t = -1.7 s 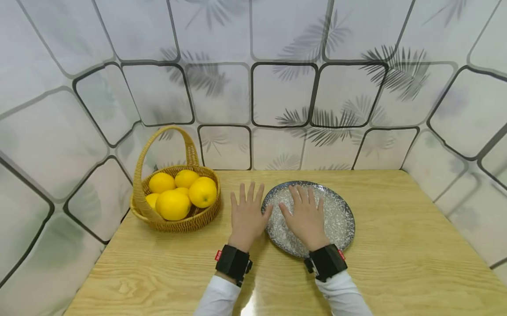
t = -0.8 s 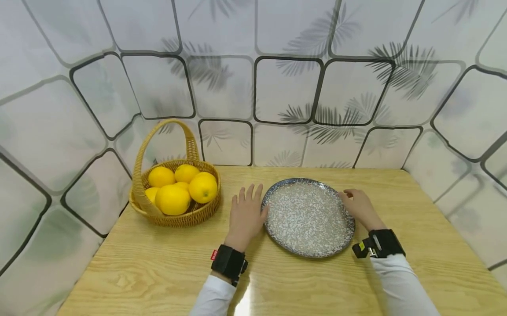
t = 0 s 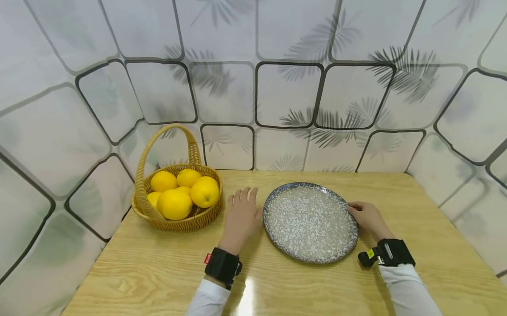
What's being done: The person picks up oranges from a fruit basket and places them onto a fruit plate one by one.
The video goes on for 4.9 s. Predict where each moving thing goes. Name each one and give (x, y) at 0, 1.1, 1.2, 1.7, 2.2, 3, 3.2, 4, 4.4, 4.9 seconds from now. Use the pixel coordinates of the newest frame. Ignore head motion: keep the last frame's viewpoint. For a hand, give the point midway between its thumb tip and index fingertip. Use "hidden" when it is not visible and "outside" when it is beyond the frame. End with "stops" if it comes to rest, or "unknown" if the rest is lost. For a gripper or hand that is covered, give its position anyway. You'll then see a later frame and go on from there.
speckled grey plate: (311, 223) (307, 223) (307, 223) (300, 225) stops
yellow orange: (204, 192) (208, 189) (210, 190) (209, 190) (213, 189) (274, 182) (280, 183) (279, 191) (278, 193) (273, 196)
left hand: (258, 198) (216, 190) (216, 191) (214, 191) (217, 187) (278, 182) (284, 183) (280, 189) (277, 193) (272, 196)
right hand: (347, 206) (344, 207) (344, 207) (336, 208) stops

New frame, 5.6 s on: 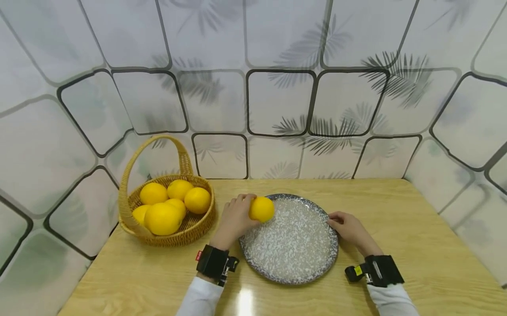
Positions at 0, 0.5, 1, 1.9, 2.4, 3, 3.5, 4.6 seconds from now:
yellow orange: (262, 209) (262, 214) (262, 219) (258, 218) stops
large yellow orange: (162, 219) (162, 219) (162, 219) (162, 219) (162, 219) (162, 219) (163, 218) (178, 214)
left hand: (259, 209) (259, 212) (262, 213) (252, 202) (228, 194) (200, 196) (183, 202) (181, 208)

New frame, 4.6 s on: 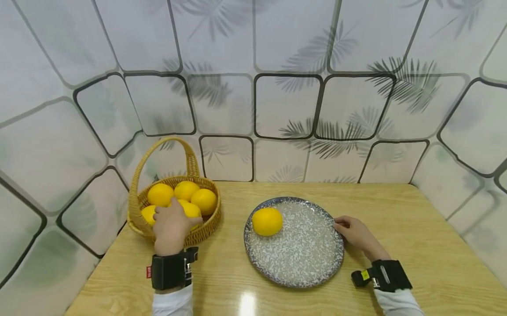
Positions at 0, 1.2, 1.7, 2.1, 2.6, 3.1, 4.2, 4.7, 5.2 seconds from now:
large yellow orange: (185, 214) (222, 205) (251, 219) (264, 232) (264, 236) stops
left hand: (188, 209) (227, 200) (257, 218) (270, 230) (271, 234) (265, 232) stops

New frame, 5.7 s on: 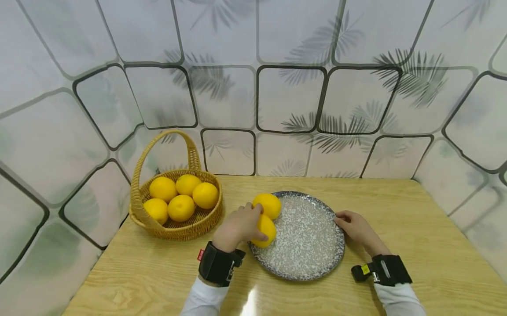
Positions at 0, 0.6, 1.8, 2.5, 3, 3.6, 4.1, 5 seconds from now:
left hand: (265, 223) (265, 223) (263, 221) (252, 208) (231, 196) (216, 190) (212, 189) (210, 194)

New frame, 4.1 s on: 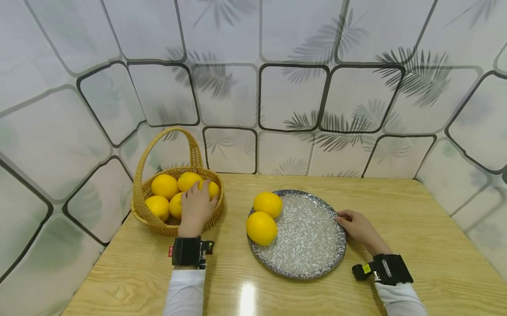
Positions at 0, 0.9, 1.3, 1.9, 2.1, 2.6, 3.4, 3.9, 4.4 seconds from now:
yellow orange: (208, 191) (208, 194) (208, 194) (208, 193) (209, 191) (209, 186) (227, 181) (245, 183) (266, 190)
left hand: (214, 188) (211, 192) (211, 192) (211, 192) (211, 189) (212, 183) (229, 179) (246, 183) (267, 189)

